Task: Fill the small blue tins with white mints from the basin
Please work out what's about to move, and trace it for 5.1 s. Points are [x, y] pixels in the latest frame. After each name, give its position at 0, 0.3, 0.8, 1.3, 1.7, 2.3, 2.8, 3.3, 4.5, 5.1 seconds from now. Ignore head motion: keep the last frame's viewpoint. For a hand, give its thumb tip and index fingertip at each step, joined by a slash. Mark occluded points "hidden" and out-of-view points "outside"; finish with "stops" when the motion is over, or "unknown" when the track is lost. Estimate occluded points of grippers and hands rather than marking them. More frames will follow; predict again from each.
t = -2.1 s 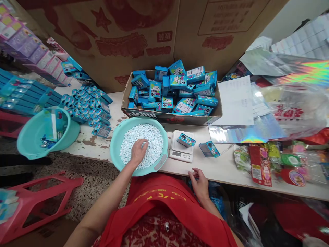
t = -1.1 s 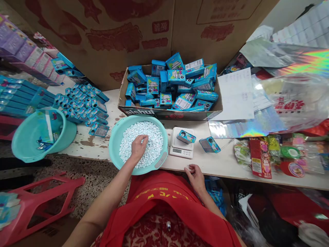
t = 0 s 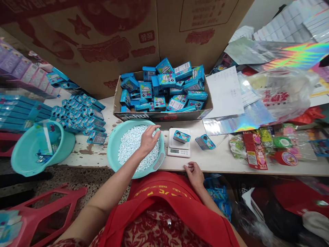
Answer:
small blue mint tin: [181, 137] [181, 137] [181, 137] [161, 136] [152, 139] [181, 138] [183, 136] [183, 136] [95, 145] [97, 147]
small blue mint tin: [205, 142] [205, 142] [205, 142] [205, 142] [205, 142] [205, 142] [205, 142] [205, 142] [183, 135] [183, 135]
left hand: [159, 131]/[161, 128] [167, 132]/[171, 127] [164, 130]/[166, 127] [140, 127]/[149, 128] [136, 132]/[142, 130] [137, 140]/[136, 137] [144, 137]/[143, 135] [177, 136]/[179, 124] [100, 146]/[86, 144] [151, 142]/[150, 144]
right hand: [185, 165]/[188, 165] [186, 164]/[188, 164] [186, 151]/[195, 144] [157, 141]/[160, 133] [148, 142]/[151, 135] [179, 140]/[184, 134] [190, 147]/[194, 143] [198, 159]/[201, 158] [181, 136]/[188, 128] [199, 142]/[202, 139]

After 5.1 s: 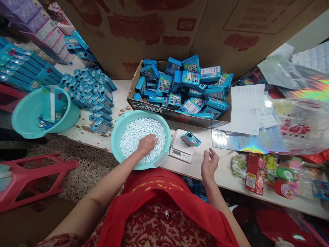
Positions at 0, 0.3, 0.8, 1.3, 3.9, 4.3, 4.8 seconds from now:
small blue mint tin: [191, 139] [191, 139] [191, 139] [157, 142] hidden [192, 142] [188, 140]
left hand: [156, 137]/[155, 139] [134, 130]/[134, 133] [133, 128]/[134, 134] [133, 117]/[138, 129] [130, 142]/[127, 134] [135, 145]/[132, 136] [139, 145]/[136, 140]
right hand: [207, 151]/[209, 148] [205, 146]/[204, 143] [189, 140]/[197, 139] [153, 146]/[158, 139] unknown

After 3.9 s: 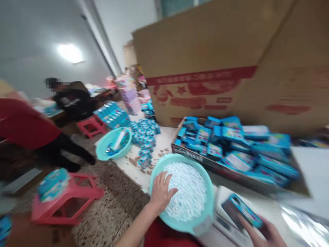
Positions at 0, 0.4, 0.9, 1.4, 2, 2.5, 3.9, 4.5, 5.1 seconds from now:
small blue mint tin: hidden [251, 208] [244, 203] [244, 203] [244, 203] [244, 203] [246, 205] [213, 188] [160, 140]
left hand: [175, 181]/[172, 171] [176, 185]/[173, 175] [179, 187]/[175, 180] [180, 192]/[178, 193] [177, 173]/[178, 173] [181, 180]/[180, 175] [181, 179]/[181, 177] [194, 187]/[198, 171] [158, 143]/[158, 138]

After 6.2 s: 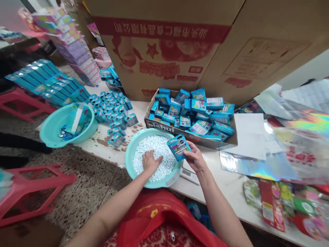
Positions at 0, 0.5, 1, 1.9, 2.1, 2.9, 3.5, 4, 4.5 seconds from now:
small blue mint tin: [179, 147] [172, 165] [156, 163] [160, 165] [161, 162] [160, 160] [160, 159] [160, 157] [178, 154]
left hand: [159, 157]/[153, 153] [155, 152]/[153, 153] unknown
right hand: [184, 151]/[185, 143] [175, 162]/[173, 153] [148, 174]/[159, 155] [157, 169]/[159, 160] [159, 168]/[160, 159] [158, 165]/[159, 156] [158, 163]/[158, 155] [157, 161]/[159, 153] [174, 159]/[178, 151]

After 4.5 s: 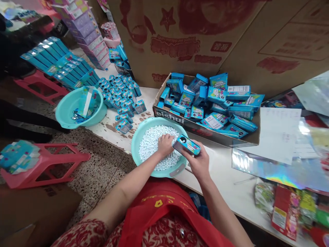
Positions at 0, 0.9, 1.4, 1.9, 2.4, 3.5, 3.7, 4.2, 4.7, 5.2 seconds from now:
small blue mint tin: [187, 146] [167, 145] [166, 146] [164, 149] [166, 145] [181, 149] [185, 149] [211, 155] [207, 156] [207, 156]
small blue mint tin: [215, 121] [215, 121] [215, 121] [215, 121] [215, 121] [215, 121] [215, 121] [215, 121] [219, 121] [203, 144]
left hand: [174, 143]/[174, 141] [155, 124]/[154, 127] [155, 124]/[153, 126] [154, 123]/[155, 132] [156, 121]/[157, 131] [160, 132]/[157, 136] [162, 139]/[162, 137] [189, 121]/[190, 121] [215, 121]/[214, 118] [196, 137]/[190, 135]
right hand: [181, 151]/[187, 143] [165, 149]/[165, 141] [165, 149]/[165, 142] [163, 150]/[164, 143] [164, 150]/[164, 143] [178, 154]/[182, 146] [183, 154]/[187, 146] [210, 156]/[214, 151] [214, 161]/[224, 156] [196, 150]/[207, 138]

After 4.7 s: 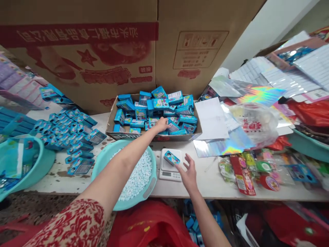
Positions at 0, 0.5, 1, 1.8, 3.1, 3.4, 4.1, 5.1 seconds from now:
small blue mint tin: [172, 126] [154, 156] [158, 168] [134, 159] [127, 173] [125, 173] [122, 172] [126, 166]
left hand: [169, 126]/[167, 124] [142, 153]/[141, 152] [140, 170]/[135, 169] [115, 158]/[117, 161] [106, 157]/[109, 161] [109, 154]/[112, 158] [108, 152]/[112, 156] [111, 152]/[115, 160]
right hand: [177, 163]/[185, 154] [152, 164]/[157, 148] [155, 171]/[157, 162] [135, 160]/[141, 148] [124, 176]/[129, 167] [123, 176]/[128, 167] [119, 175]/[126, 168] [122, 170]/[128, 164]

